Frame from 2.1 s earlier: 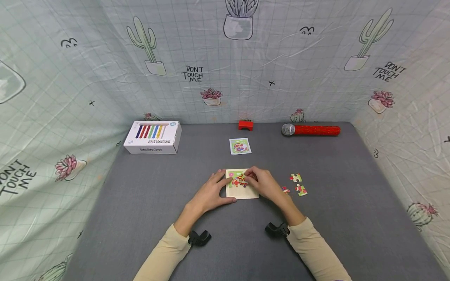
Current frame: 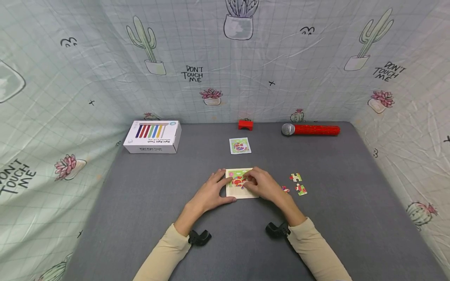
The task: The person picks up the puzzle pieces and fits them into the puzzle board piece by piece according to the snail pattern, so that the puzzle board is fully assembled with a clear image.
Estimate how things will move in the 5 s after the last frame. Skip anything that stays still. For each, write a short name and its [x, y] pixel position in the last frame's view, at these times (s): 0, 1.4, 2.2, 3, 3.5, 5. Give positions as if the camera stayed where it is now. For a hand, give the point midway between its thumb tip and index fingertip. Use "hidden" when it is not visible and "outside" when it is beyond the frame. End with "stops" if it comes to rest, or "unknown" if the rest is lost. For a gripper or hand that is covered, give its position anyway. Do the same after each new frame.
green and cream puzzle piece: [296, 178] hidden [297, 178] [296, 176] [296, 174] [261, 178]
right hand: [243, 182] [276, 175] [292, 177] [294, 176] [296, 174] [263, 176]

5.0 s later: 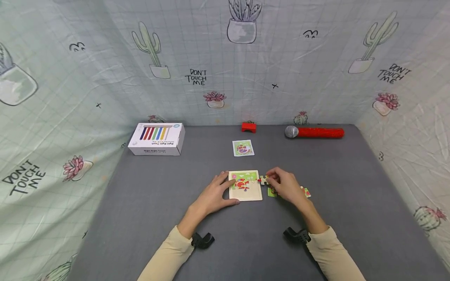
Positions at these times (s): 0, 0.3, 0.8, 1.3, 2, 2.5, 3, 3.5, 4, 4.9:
green and cream puzzle piece: [264, 180] [254, 183] stops
right hand: [266, 179] [258, 181] [255, 181] [251, 184] [250, 185] [249, 186] [254, 182] [266, 187] [270, 191] [271, 188]

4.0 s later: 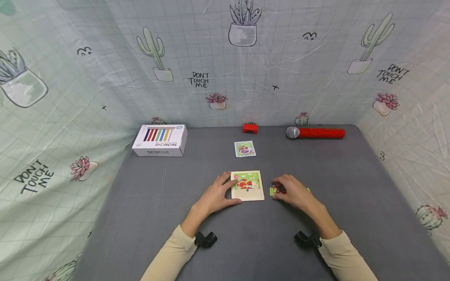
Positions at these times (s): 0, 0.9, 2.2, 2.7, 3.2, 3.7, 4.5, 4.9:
green corner puzzle piece: [274, 191] [273, 190] [244, 189] [240, 192] stops
right hand: [272, 190] [273, 187] [243, 185] [239, 189] [238, 192] [238, 194] [245, 190] [257, 189]

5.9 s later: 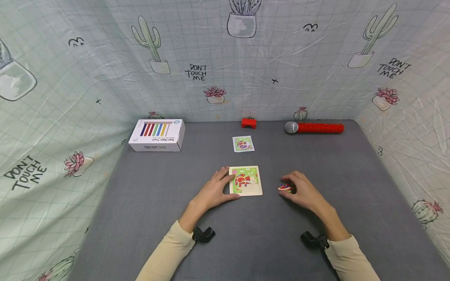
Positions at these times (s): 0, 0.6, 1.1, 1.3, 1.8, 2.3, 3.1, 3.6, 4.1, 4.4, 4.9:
purple and red puzzle piece: [285, 188] [285, 188] [282, 186] [279, 182] [265, 180] [251, 184] [244, 187] stops
right hand: [280, 187] [286, 189] [285, 184] [283, 182] [268, 179] [254, 183] [247, 186] [245, 189] [244, 189] [245, 187] [262, 184]

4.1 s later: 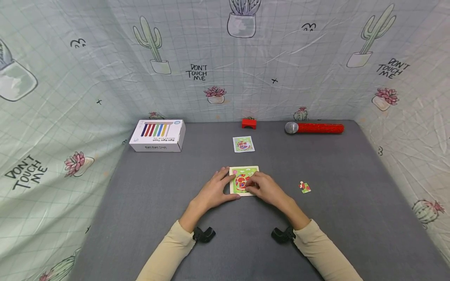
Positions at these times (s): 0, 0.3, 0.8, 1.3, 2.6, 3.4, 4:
green and red corner puzzle piece: [305, 187] [305, 187] [305, 187] hidden [305, 186] [293, 178] [268, 180]
right hand: [244, 189] [246, 187] [263, 184] [282, 181] [302, 186] [294, 176] [269, 179]

